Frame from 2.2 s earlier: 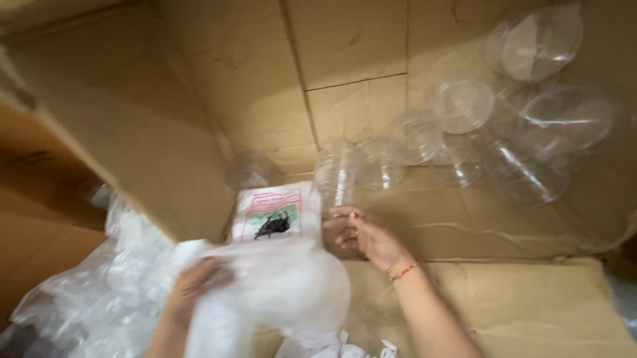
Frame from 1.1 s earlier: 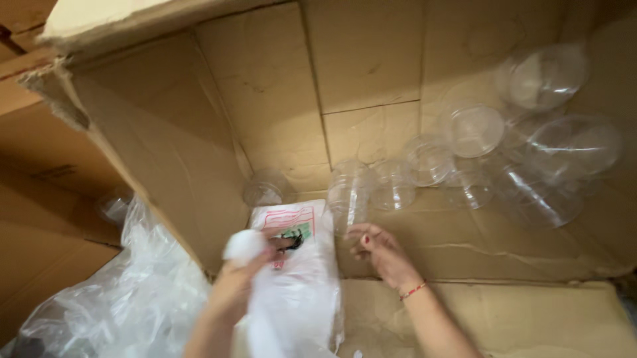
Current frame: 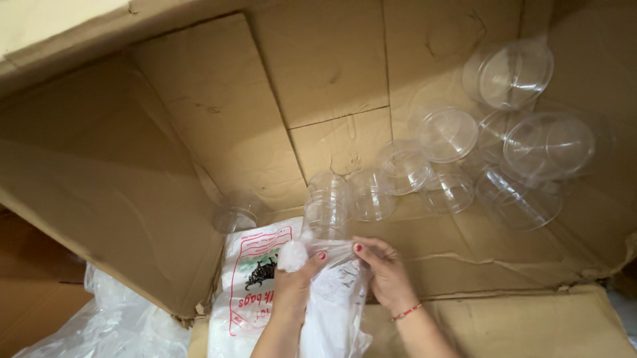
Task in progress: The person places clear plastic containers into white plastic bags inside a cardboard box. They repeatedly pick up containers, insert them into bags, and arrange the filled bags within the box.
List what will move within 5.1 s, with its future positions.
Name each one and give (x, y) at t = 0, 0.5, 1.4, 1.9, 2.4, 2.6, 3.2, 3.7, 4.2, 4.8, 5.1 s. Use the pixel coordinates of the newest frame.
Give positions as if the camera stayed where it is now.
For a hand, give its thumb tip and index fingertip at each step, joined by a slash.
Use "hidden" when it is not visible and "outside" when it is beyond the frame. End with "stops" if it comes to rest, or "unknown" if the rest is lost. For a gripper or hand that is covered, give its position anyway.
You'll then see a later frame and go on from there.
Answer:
bunch of white plastic bags: (330, 298) (337, 304) (326, 302) (326, 298) (332, 301) (334, 307) (293, 327) outside (217, 335) (226, 275) (211, 262)
clear plastic container: (326, 214) (326, 214) (326, 214) (326, 214) (339, 217) (343, 237) (320, 330) hidden hidden hidden hidden
clear plastic container: (239, 215) (239, 215) (239, 215) (239, 215) (239, 215) (239, 215) (239, 215) (239, 215) (239, 215) (252, 213) (258, 210)
left hand: (323, 256)/(315, 245) (325, 262)/(319, 249) (307, 256)/(310, 256) (297, 263)/(302, 253) (315, 224)/(315, 223) (315, 231)/(315, 228) (284, 258)/(296, 250) (26, 320)/(38, 314) (228, 266)/(225, 249) (263, 219)/(248, 195) (257, 212)/(262, 193)
right hand: (360, 250)/(356, 246) (358, 254)/(354, 251) (349, 273)/(350, 277) (386, 246)/(382, 240) (365, 224)/(363, 217) (367, 221)/(363, 216) (358, 245)/(345, 242) (353, 230)/(350, 230) (354, 240)/(352, 240) (355, 253)/(350, 252) (353, 254)/(348, 252)

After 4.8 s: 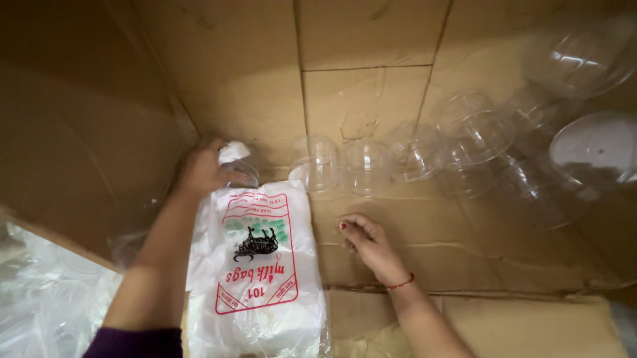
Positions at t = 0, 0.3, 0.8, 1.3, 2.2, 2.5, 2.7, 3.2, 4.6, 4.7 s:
bunch of white plastic bags: (199, 234) (179, 215) (157, 207) (158, 206) (272, 277) (297, 311) (307, 293) (315, 297) (293, 306) (293, 309)
clear plastic container: (235, 167) (239, 162) (235, 162) (220, 158) (310, 191) (322, 198) stops
left hand: (247, 175)/(230, 145) (237, 165)/(245, 144) (238, 175)/(243, 146) (241, 168)/(247, 151) (301, 208)/(277, 174) (288, 208)/(298, 190) (277, 203)/(295, 185) (310, 220)/(297, 201) (291, 220)/(294, 216) (287, 219)/(286, 212)
right hand: (346, 227)/(340, 224) (344, 227)/(338, 224) (336, 222)/(333, 220) (333, 225)/(329, 222) (332, 217)/(333, 201) (330, 239)/(324, 223) (349, 206)/(348, 201) (346, 209)/(342, 208) (356, 206)/(348, 221) (341, 227)/(334, 233)

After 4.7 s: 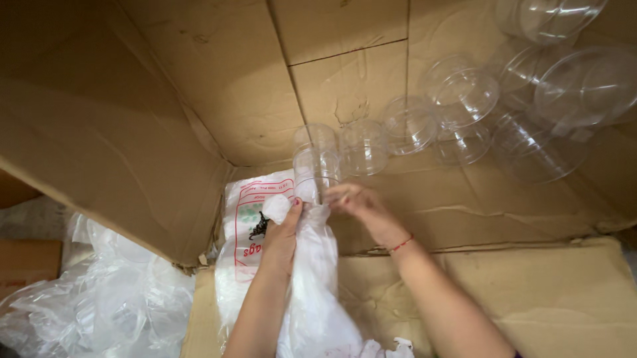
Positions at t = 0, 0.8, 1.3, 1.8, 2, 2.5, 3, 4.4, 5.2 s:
bunch of white plastic bags: (314, 283) (320, 280) (314, 275) (321, 272) (321, 271) (324, 283) (318, 288) (236, 232) (255, 234)
clear plastic container: (317, 175) (317, 175) (317, 175) (317, 175) (321, 177) (328, 212) (332, 250) hidden hidden
clear plastic container: (316, 144) (316, 144) (316, 144) (316, 144) (316, 144) (316, 144) (316, 144) (316, 149) (301, 182)
left hand: (298, 202)/(299, 197) (303, 205)/(309, 199) (284, 207)/(278, 200) (298, 194)/(297, 189) (292, 197)/(288, 190) (297, 207)/(301, 201) (300, 200)/(303, 197) (312, 173)/(306, 146) (297, 204)/(275, 161)
right hand: (346, 202)/(341, 208) (350, 195)/(348, 204) (355, 192)/(359, 190) (355, 190)/(349, 182) (352, 193)/(350, 179) (356, 179)/(355, 180) (346, 190)/(331, 199) (380, 176)/(383, 166) (362, 180)/(365, 169)

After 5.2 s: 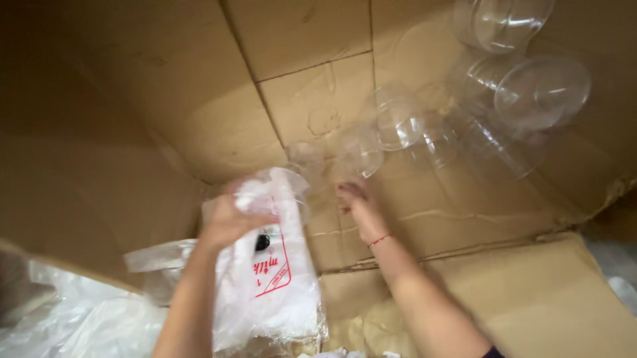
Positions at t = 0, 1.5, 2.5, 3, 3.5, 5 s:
bunch of white plastic bags: (234, 254) (298, 276) (301, 279) (296, 276) (305, 276) outside
clear plastic container: (279, 197) (310, 175) (310, 175) (310, 175) (313, 197) hidden
left hand: (276, 219)/(251, 177) (290, 210)/(282, 199) (286, 206)/(296, 211) (275, 202)/(270, 196) (287, 204)/(287, 201) outside
right hand: (340, 190)/(343, 177) (320, 215)/(313, 204) (341, 194)/(332, 202) (344, 189)/(350, 187) (338, 196)/(332, 185) (334, 187)/(313, 188)

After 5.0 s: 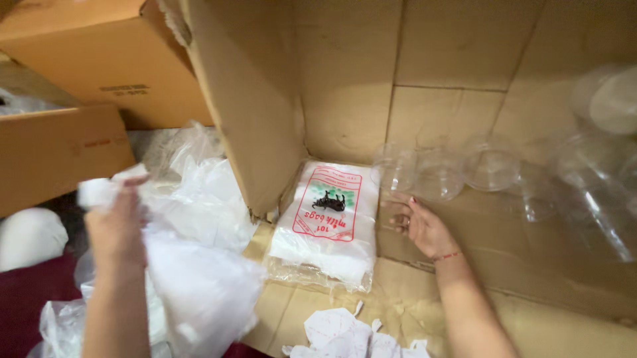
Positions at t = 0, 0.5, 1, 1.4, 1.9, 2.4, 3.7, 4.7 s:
bunch of white plastic bags: (194, 283) (230, 287) (368, 267) (362, 263) (387, 271) (398, 270) (385, 265) (381, 275)
clear plastic container: (396, 167) (396, 167) (396, 167) (396, 167) (396, 167) (370, 157) (360, 151) hidden
clear plastic container: (492, 163) (492, 163) (492, 163) (492, 163) (493, 168) (462, 196) (426, 191) (417, 198)
left hand: (130, 189)/(140, 187) (235, 221)/(219, 202) (388, 188)/(394, 185) (357, 196)/(360, 197) (389, 212)/(389, 206) (392, 203)/(391, 194) (374, 194)/(382, 186) (382, 209)/(391, 204)
right hand: (412, 202)/(392, 195) (409, 208)/(397, 203) (403, 215)/(403, 207) (449, 212)/(454, 207) (494, 191)/(530, 143) (471, 209)/(493, 188) (449, 204)/(452, 167) (481, 207)/(497, 163)

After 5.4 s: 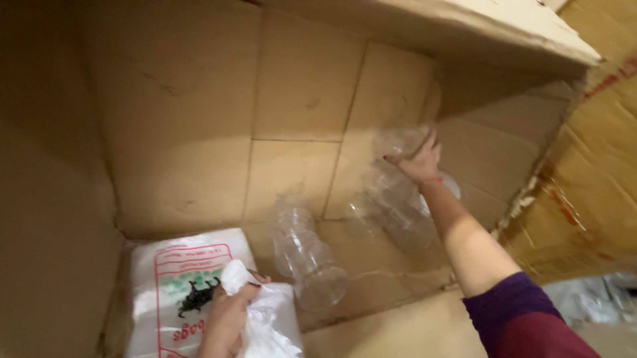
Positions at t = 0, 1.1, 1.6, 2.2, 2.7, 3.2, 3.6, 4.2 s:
bunch of white plastic bags: (264, 318) outside outside outside outside outside outside outside
clear plastic container: (403, 151) (319, 304) hidden hidden hidden (326, 299) (326, 299) (341, 350)
left hand: (256, 288)/(260, 281) outside (341, 338)/(341, 302) (346, 356)/(324, 339) (346, 357)/(325, 337) (284, 336)/(291, 347) (278, 325)/(266, 311) (292, 322)/(300, 309)
right hand: (385, 158)/(437, 126) (305, 339)/(324, 281) (369, 314)/(361, 307) (362, 321)/(354, 309) (373, 322)/(364, 318) (431, 327)/(434, 357) (356, 305)/(365, 302) (365, 306)/(360, 310)

